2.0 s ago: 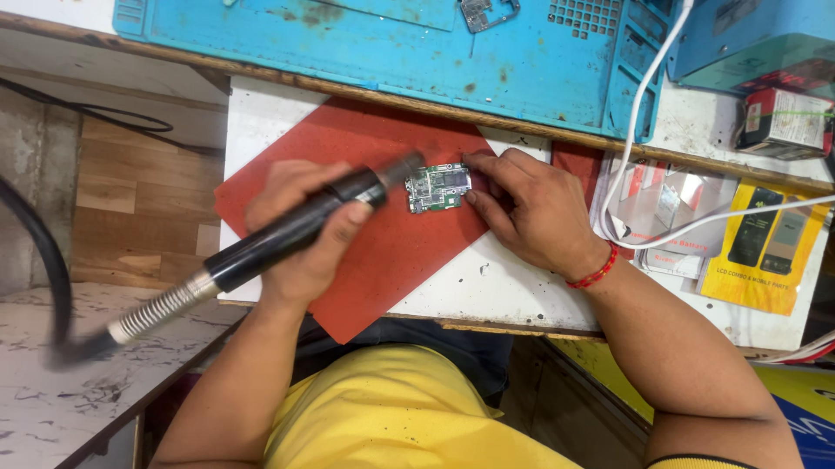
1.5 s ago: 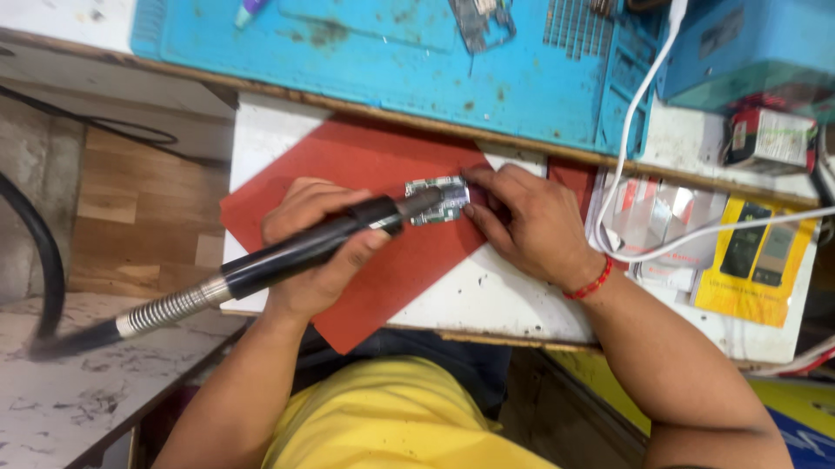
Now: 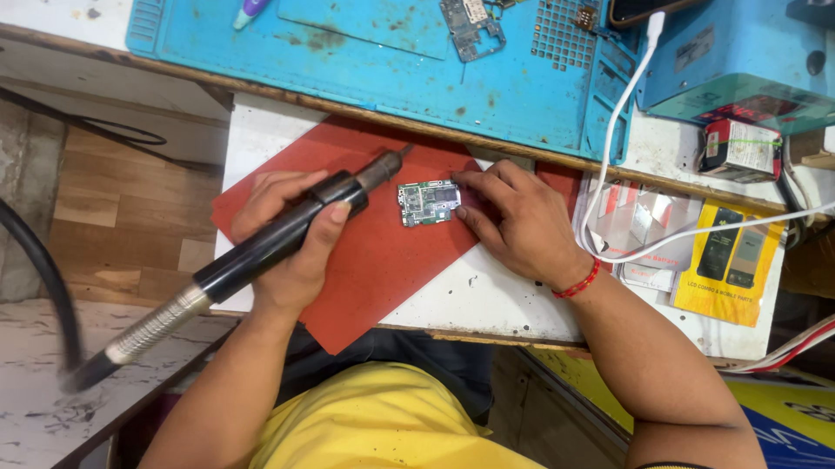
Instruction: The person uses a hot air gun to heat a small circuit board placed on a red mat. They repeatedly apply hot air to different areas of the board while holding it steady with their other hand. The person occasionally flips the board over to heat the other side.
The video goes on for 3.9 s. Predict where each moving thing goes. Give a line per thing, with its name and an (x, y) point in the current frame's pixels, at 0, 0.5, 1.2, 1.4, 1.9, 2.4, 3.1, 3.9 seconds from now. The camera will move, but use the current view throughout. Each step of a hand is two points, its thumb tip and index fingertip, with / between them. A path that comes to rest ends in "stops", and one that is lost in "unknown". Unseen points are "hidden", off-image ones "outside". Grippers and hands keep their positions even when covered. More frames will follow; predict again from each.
black hot air gun: (278, 238) (279, 240) (287, 239) (292, 241) (295, 230) (260, 219) (228, 214) (271, 226)
left hand: (345, 204)/(327, 180) (343, 210)/(329, 187) (356, 214)/(342, 193) (362, 217)/(348, 193) (362, 206)/(352, 192) (316, 193)/(324, 194) (265, 187)/(276, 184) (337, 195)/(330, 176)

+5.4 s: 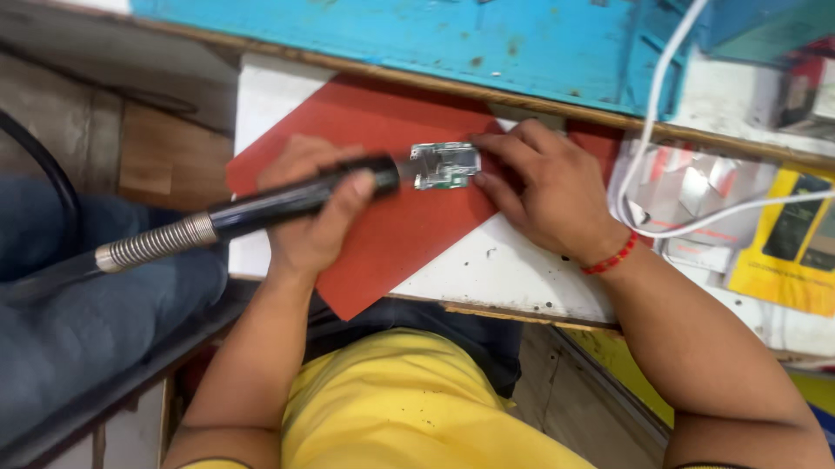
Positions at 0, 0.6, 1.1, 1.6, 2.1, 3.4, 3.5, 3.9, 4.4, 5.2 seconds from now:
black hot air gun: (300, 199) (310, 208) (314, 208) (312, 213) (306, 206) (296, 208) (311, 216) (280, 206) (314, 198) (334, 203)
left hand: (366, 185)/(359, 163) (380, 199)/(369, 166) (380, 196)/(368, 166) (377, 195)/(363, 166) (384, 200)/(371, 163) (373, 195)/(363, 169) (380, 205)/(370, 179) (346, 183)/(343, 158) (363, 191)/(365, 171) (369, 201)/(369, 175)

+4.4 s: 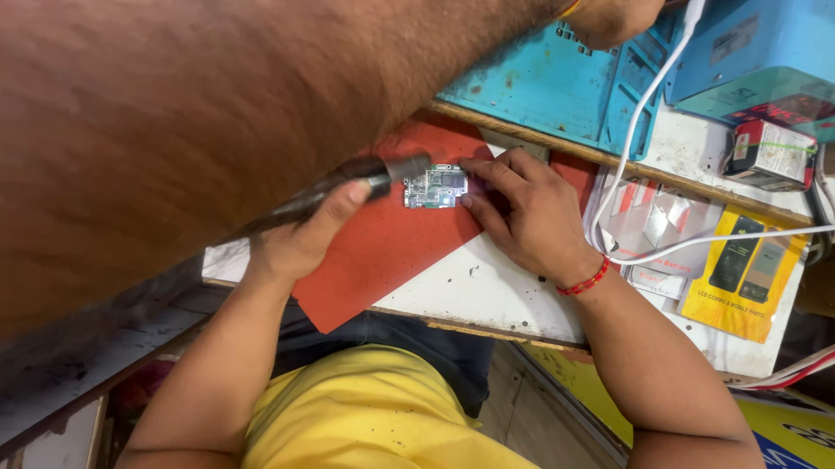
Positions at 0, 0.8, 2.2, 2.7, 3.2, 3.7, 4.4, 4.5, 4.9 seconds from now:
black hot air gun: (313, 202) (330, 209) (295, 206) (294, 207) (293, 207) (301, 214) (314, 213) (323, 225) (311, 211)
left hand: (364, 200)/(365, 181) (366, 210)/(366, 185) (362, 190)/(361, 170) (356, 190)/(350, 169) (354, 194)/(349, 169) (358, 212)/(360, 190) (380, 216)/(373, 184) (382, 216)/(375, 184) (368, 205)/(360, 175)

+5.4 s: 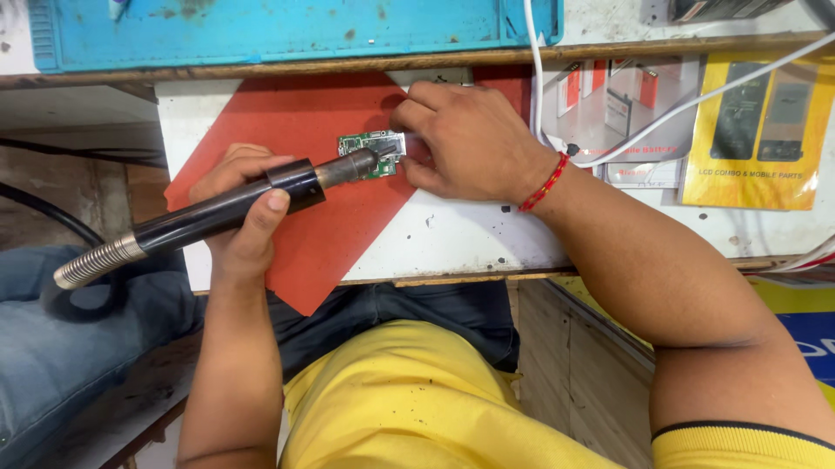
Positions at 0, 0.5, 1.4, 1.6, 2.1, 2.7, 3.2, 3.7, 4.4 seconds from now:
small green circuit board: (370, 152) (371, 155) (367, 154) (366, 154) (367, 153) (367, 153) (394, 166) (427, 173) (508, 148)
left hand: (284, 195)/(287, 166) (281, 192)/(286, 162) (281, 192)/(285, 162) (280, 191)/(285, 161) (279, 187)/(285, 158) (276, 189)/(284, 158) (269, 202)/(277, 178) (265, 200)/(271, 165) (266, 194)/(263, 168)
right hand: (411, 162)/(402, 125) (412, 161)/(399, 125) (407, 158)/(392, 120) (408, 159)/(390, 121) (408, 157)/(391, 120) (406, 154)/(393, 118) (438, 162)/(439, 137) (467, 183)/(463, 149) (544, 166)/(544, 122)

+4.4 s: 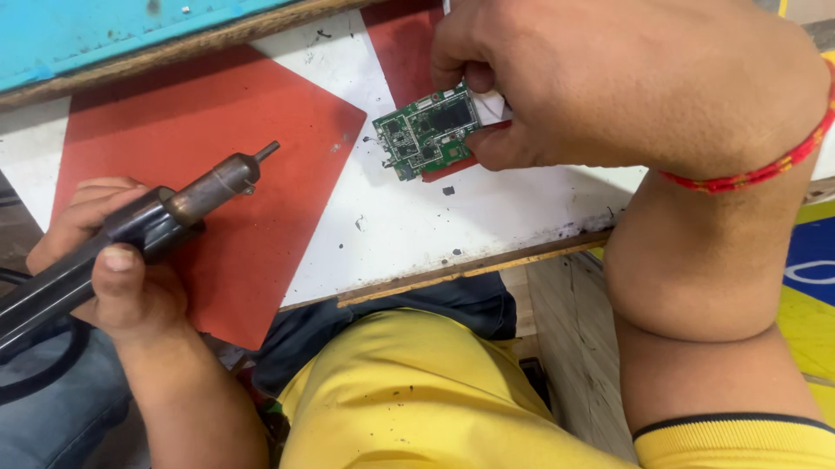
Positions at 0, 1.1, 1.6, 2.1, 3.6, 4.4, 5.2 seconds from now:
black hot air gun: (85, 270) (49, 315) (62, 313) (48, 319) (106, 279) (109, 288) (114, 289)
small green circuit board: (427, 132) (202, 190) (187, 182) (175, 172) (207, 185) (190, 184) (187, 185)
left hand: (128, 252)/(144, 203) (77, 292)/(116, 229) (111, 278)/(117, 226) (98, 276)/(111, 227) (145, 241)/(136, 201) (169, 254)/(147, 210) (179, 255)/(154, 211)
right hand: (478, 148)/(469, 87) (319, 178)/(281, 130) (309, 167)/(265, 124) (301, 162)/(256, 113) (320, 163)/(284, 120) (306, 161)/(269, 123) (304, 166)/(270, 124)

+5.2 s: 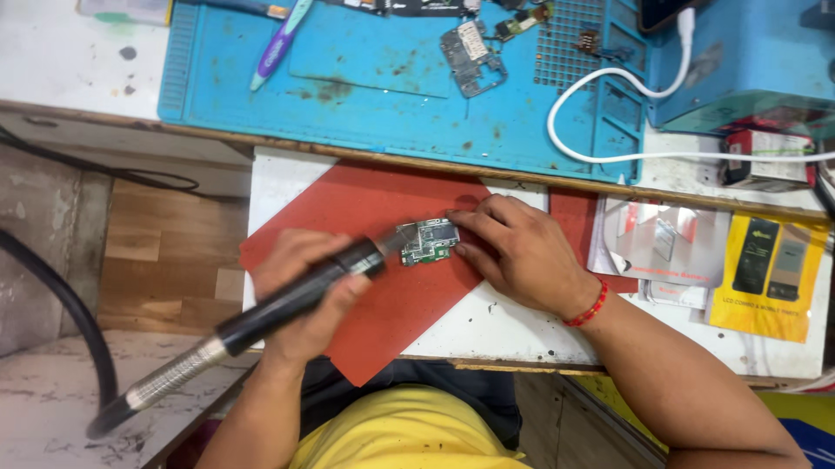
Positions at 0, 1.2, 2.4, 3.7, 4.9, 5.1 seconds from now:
black hot air gun: (300, 296) (290, 293) (321, 145) (377, 206) (377, 202) (380, 209)
small green circuit board: (427, 241) (434, 235) (423, 268) (461, 257) (489, 227) (495, 225)
red mat: (368, 264) (368, 264) (390, 268) (398, 270) stops
left hand: (375, 285)/(354, 246) (352, 276)/(332, 237) (397, 164)/(404, 169) (448, 217)/(444, 205) (456, 200)/(451, 183) (462, 204)/(458, 187)
right hand: (460, 250)/(453, 216) (461, 245)/(453, 210) (495, 243)/(513, 239) (486, 270)/(485, 230) (494, 253)/(493, 219) (495, 248)/(501, 213)

